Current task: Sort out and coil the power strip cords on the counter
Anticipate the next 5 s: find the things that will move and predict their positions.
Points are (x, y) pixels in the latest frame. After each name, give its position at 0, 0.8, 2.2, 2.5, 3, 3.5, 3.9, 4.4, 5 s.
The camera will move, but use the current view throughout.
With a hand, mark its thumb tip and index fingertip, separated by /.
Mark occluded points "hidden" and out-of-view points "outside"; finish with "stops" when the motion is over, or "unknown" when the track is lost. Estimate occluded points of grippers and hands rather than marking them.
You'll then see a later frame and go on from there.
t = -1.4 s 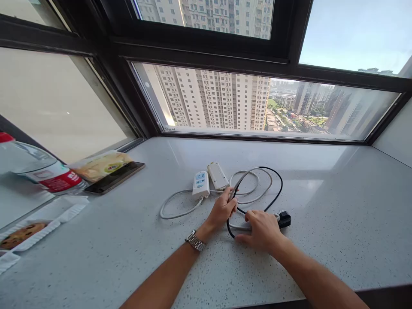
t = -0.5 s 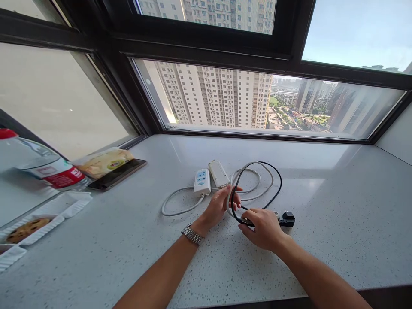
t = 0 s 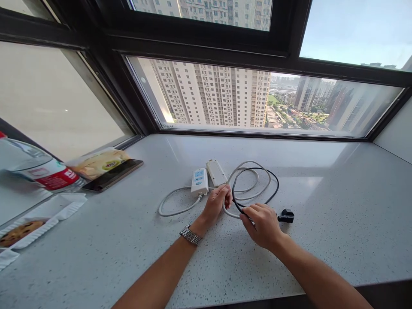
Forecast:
cream power strip with black cord: (216, 173) (217, 172) (216, 172) (219, 185) (216, 173) stops
white power strip with blue sockets and grey cord: (200, 180) (199, 182) (200, 181) (206, 190) (203, 186) (201, 182) (198, 178) (200, 180) (218, 182)
left hand: (232, 186)/(228, 197) (233, 187)/(230, 197) (229, 182)/(235, 187) (196, 153)/(197, 155) (294, 166)/(303, 169) (275, 190)/(278, 194) (217, 194)/(222, 188) (226, 196)/(220, 196) (228, 200)/(226, 208)
right hand: (241, 215)/(241, 218) (303, 183)/(293, 193) (264, 213)/(258, 222) (253, 220)/(262, 229) unknown

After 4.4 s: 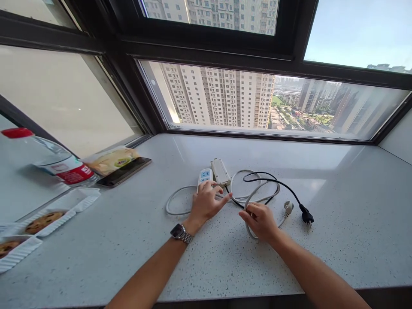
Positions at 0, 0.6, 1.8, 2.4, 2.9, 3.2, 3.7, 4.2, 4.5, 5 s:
cream power strip with black cord: (220, 172) (220, 172) (244, 172) stops
white power strip with blue sockets and grey cord: (205, 179) (222, 181) (204, 158) (180, 154) (181, 156) (178, 155) (165, 155) stops
left hand: (229, 194)/(223, 195) (231, 199)/(228, 207) (189, 165)/(184, 174) (199, 150)/(192, 156) (217, 190)/(225, 183) (209, 168)/(211, 169) (224, 157)/(222, 155) (270, 236)/(258, 240) (257, 187)/(243, 200) (265, 205)/(257, 215)
right hand: (241, 211)/(252, 220) (242, 210)/(246, 216) (298, 177)/(288, 173) (272, 184)/(265, 188) (266, 187)/(261, 195) (266, 189)/(260, 199) (260, 193)/(259, 202) (265, 191)/(263, 192) (261, 198)/(263, 183) (288, 177)/(273, 187)

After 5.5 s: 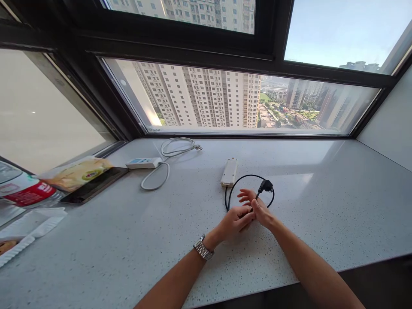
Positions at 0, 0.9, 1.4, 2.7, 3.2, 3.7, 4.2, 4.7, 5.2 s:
cream power strip with black cord: (229, 172) (226, 169) (226, 170) (310, 153) (310, 154) (310, 154) (309, 154) (306, 155) (300, 160)
left hand: (255, 212)/(250, 222) (181, 179)/(184, 189) (189, 183)/(190, 196) (208, 185)/(214, 186) (194, 181)/(199, 185) (203, 187)/(206, 195) (203, 189)/(209, 196) (225, 196)/(226, 201) (235, 199)/(230, 200)
right hand: (253, 201)/(238, 193) (226, 185)/(226, 179) (222, 187)/(228, 186) (240, 201)/(241, 198) (248, 195)/(246, 187) (250, 194)/(247, 185) (250, 187)/(251, 184) (249, 192)/(247, 188) (232, 222)/(229, 191)

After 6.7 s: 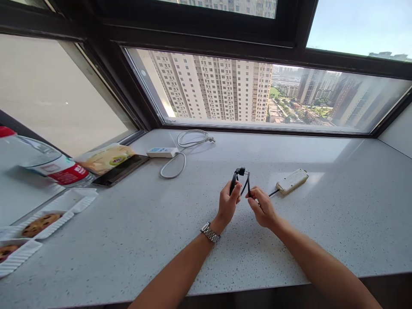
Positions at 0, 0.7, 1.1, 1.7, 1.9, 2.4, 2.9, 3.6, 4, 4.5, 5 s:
cream power strip with black cord: (292, 181) (286, 184) (268, 187) (262, 189) (254, 198) (242, 214) (232, 228) (240, 214) (243, 214) (315, 174) (335, 178)
left hand: (240, 183)/(240, 188) (220, 172)/(218, 181) (203, 170)/(199, 184) (234, 182)/(229, 197) (238, 183)/(239, 191) (240, 195)/(250, 197) (231, 200)/(248, 211) (244, 191)/(249, 191) (246, 191)/(247, 191) (239, 181)/(242, 188) (236, 180)/(235, 181)
right hand: (250, 199)/(247, 202) (256, 197)/(258, 179) (266, 195)/(265, 179) (257, 186)/(262, 182) (250, 194)/(252, 188) (259, 186)/(255, 196) (256, 188)/(243, 188) (257, 194)/(248, 190) (255, 195)/(253, 193) (326, 173)/(331, 177) unknown

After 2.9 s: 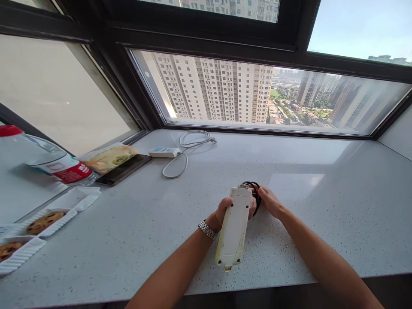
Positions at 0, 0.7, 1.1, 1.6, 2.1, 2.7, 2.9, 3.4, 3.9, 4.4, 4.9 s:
cream power strip with black cord: (234, 227) (241, 214) (244, 214) (315, 175) (335, 179) (373, 186) stops
white power strip with blue sockets and grey cord: (164, 153) (164, 153) (164, 153) (164, 153) (164, 153) (168, 154) (190, 163) (204, 176) (206, 178) (212, 179) (215, 182)
left hand: (233, 199)/(249, 211) (246, 190)/(250, 191) (247, 191)/(248, 191) (241, 181)/(243, 188) (237, 181)/(236, 181) (195, 173)/(196, 174) (224, 179)/(224, 181) (240, 183)/(241, 203) (238, 165)/(235, 170) (238, 142)/(237, 150) (246, 118)/(249, 147)
right hand: (257, 188)/(244, 188) (258, 194)/(249, 191) (256, 195)/(254, 193) (326, 174)/(331, 177) unknown

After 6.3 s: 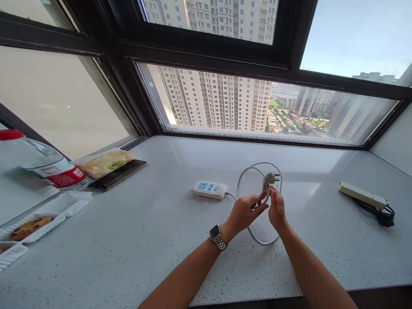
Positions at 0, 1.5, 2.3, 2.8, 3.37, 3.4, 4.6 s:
white power strip with blue sockets and grey cord: (210, 190) (209, 193) (201, 188) (203, 185) (215, 209) (215, 209) (210, 206)
left hand: (267, 206)/(258, 209) (250, 186)/(250, 199) (210, 153)/(210, 167) (111, 96)/(135, 112) (258, 207)/(243, 214) (261, 209)/(247, 215) (240, 181)/(237, 198)
right hand: (274, 191)/(261, 202) (261, 200)/(257, 207) (243, 209)/(238, 213) (262, 193)/(257, 201) (288, 179)/(283, 179) (290, 178)/(282, 178) (254, 199)/(251, 193)

